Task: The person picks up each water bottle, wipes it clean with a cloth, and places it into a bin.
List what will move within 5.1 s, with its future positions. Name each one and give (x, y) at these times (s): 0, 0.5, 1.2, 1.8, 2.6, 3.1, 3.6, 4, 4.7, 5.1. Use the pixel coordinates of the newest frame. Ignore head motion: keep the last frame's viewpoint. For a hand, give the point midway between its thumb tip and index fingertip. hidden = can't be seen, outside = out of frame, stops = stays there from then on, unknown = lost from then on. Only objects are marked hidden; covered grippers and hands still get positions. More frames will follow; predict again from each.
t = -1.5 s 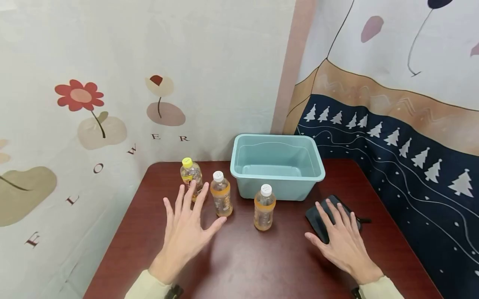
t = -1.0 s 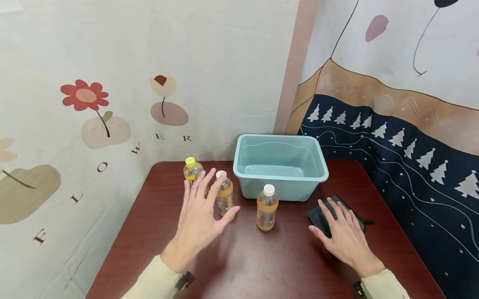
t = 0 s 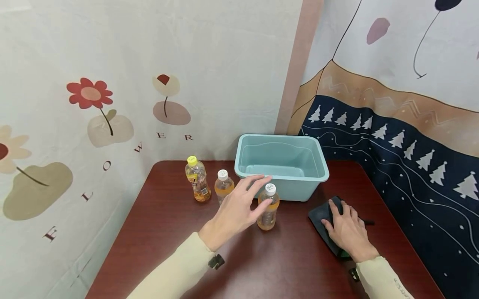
white-capped bottle of amber drink: (268, 210) (268, 210) (268, 210) (271, 210) (266, 210) (260, 213) (257, 214) (255, 216) (259, 211) (258, 211)
dark grey cloth: (323, 220) (325, 219) (323, 220) (312, 219) (291, 215) (279, 206) (269, 209) (268, 212) (275, 235) (276, 236)
left hand: (265, 190) (270, 191) (267, 191) (266, 192) (261, 194) (255, 197) stops
right hand: (321, 212) (324, 215) (319, 215) (306, 209) (283, 205) (270, 199) (259, 200) (257, 204) (261, 222) (263, 222)

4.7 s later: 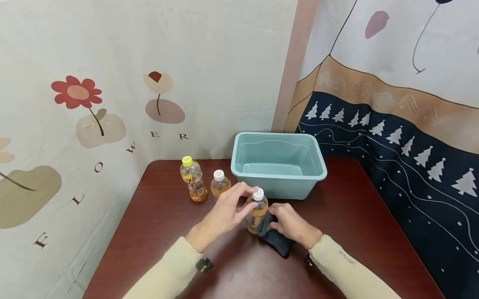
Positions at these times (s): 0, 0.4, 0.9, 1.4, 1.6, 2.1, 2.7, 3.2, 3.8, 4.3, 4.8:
dark grey cloth: (273, 235) (274, 236) (274, 220) (272, 213) (269, 213) (272, 225) (273, 236) (274, 235) (275, 219) (270, 211) (271, 213)
right hand: (259, 222) (260, 222) (259, 206) (256, 202) (255, 204) (256, 209) (258, 222) (255, 219) (259, 203) stops

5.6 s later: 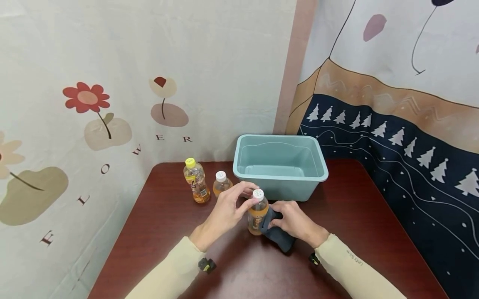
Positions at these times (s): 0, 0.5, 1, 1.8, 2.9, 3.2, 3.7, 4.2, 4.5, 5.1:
dark grey cloth: (276, 232) (276, 237) (276, 236) (277, 219) (272, 212) (277, 212) (283, 215) (282, 215) (280, 213) (267, 209)
right hand: (259, 217) (259, 224) (259, 221) (259, 203) (257, 199) (262, 200) (269, 202) (268, 203) (267, 200) (257, 195)

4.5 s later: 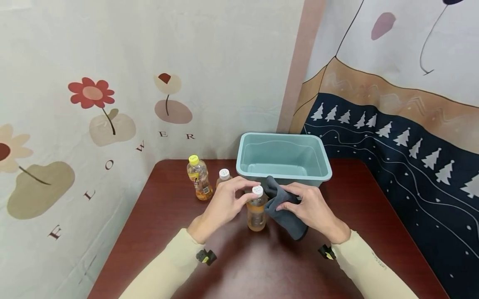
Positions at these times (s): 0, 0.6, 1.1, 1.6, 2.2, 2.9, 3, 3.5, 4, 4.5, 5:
dark grey cloth: (283, 212) (271, 208) (267, 209) (265, 212) (274, 224) (274, 233) (274, 233) (276, 228) (272, 212) stops
right hand: (270, 199) (260, 193) (255, 193) (254, 202) (260, 209) (259, 217) (259, 217) (261, 208) (257, 197) (255, 193) (256, 198)

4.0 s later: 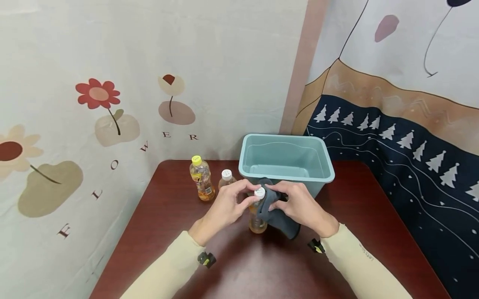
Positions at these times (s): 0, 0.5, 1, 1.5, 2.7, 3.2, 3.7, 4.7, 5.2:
dark grey cloth: (275, 213) (271, 210) (272, 212) (278, 222) (278, 234) (279, 222) (272, 212) (276, 220) (276, 232)
right hand: (259, 198) (257, 194) (258, 199) (262, 206) (262, 215) (262, 203) (256, 195) (259, 204) (261, 217)

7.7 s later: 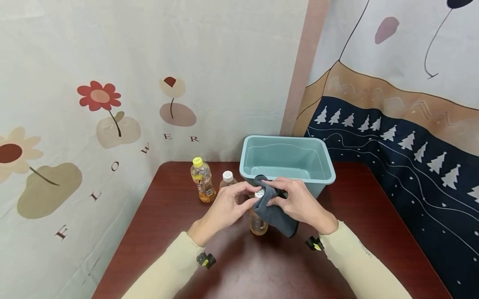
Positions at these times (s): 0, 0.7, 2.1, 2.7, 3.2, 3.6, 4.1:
dark grey cloth: (272, 210) (284, 211) (266, 210) (272, 225) (274, 235) (275, 235) (278, 222)
right hand: (257, 193) (271, 194) (255, 199) (258, 213) (258, 221) (259, 220) (260, 205)

